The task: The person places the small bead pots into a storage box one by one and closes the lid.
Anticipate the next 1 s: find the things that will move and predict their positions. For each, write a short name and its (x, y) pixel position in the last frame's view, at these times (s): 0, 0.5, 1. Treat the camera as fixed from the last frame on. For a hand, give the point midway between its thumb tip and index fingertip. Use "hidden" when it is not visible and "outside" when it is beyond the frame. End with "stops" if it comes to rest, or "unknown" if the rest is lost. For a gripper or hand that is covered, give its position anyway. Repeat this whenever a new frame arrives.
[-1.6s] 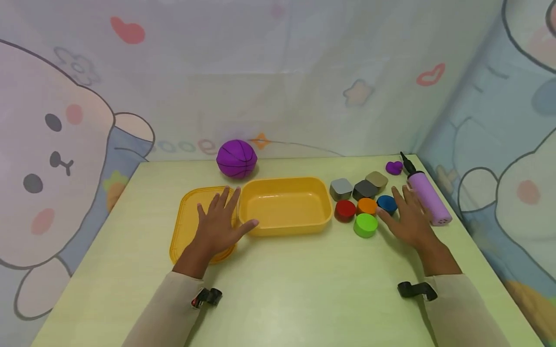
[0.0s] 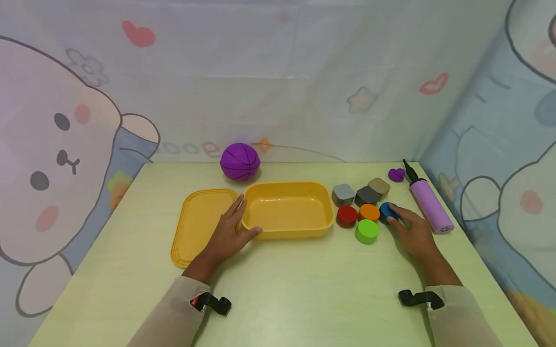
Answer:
blue round bead pot: (387, 212) (393, 205) (383, 194)
right hand: (381, 209) (387, 202) (375, 195)

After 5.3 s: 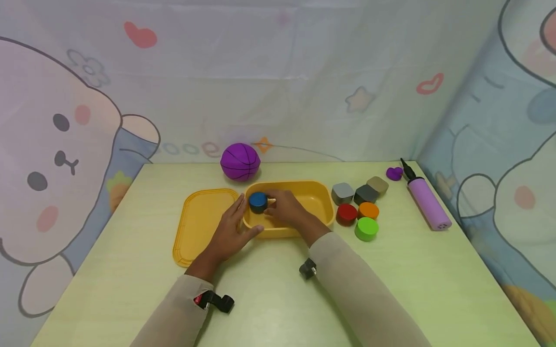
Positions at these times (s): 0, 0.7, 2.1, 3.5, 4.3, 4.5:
red round bead pot: (347, 214) (347, 214) (347, 214) (346, 214) (344, 194) (333, 191)
right hand: (262, 201) (281, 191) (344, 202) (343, 211) (339, 195) (329, 193)

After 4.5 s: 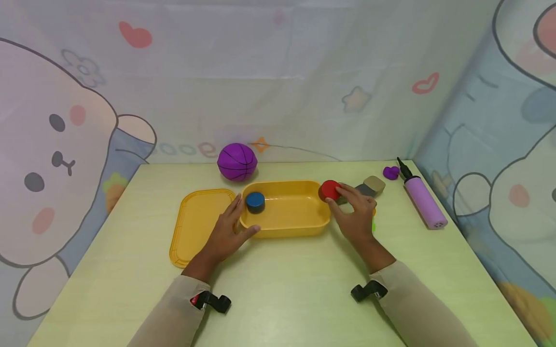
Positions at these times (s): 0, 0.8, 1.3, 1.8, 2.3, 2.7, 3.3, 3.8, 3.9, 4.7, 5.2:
red round bead pot: (329, 191) (295, 197) (278, 205) (267, 213) (260, 216) (256, 216) stops
right hand: (326, 193) (293, 197) (277, 205) (266, 211) (262, 213) (261, 215) (263, 213) (277, 204) (281, 203) (324, 203) (356, 207)

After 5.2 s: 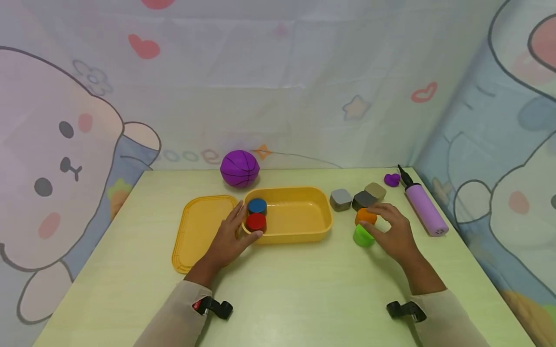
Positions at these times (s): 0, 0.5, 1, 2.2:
green round bead pot: (363, 236) (363, 236) (364, 234) (360, 216)
right hand: (357, 214) (363, 227) (361, 232) (359, 216)

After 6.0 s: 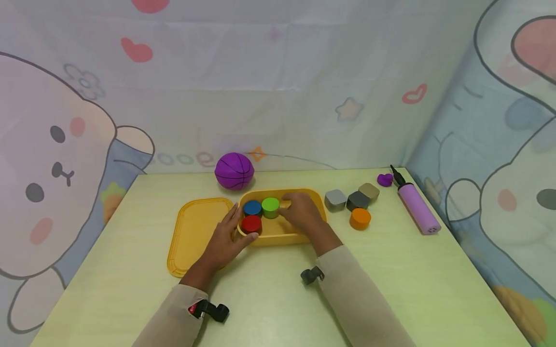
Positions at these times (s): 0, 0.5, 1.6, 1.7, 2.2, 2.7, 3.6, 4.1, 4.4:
orange round bead pot: (360, 219) (360, 219) (360, 219) (360, 219) (359, 219) (359, 219) (358, 219) (357, 208) (347, 200)
right hand: (278, 203) (300, 199) (348, 202) (350, 202) (354, 209) (354, 213) (354, 214) (355, 204) (345, 198)

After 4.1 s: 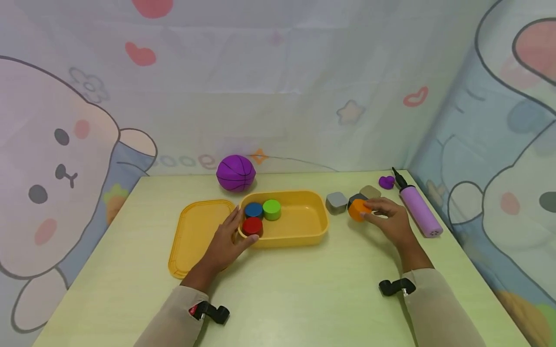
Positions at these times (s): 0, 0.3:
orange round bead pot: (359, 210) (349, 203)
right hand: (356, 207) (347, 201)

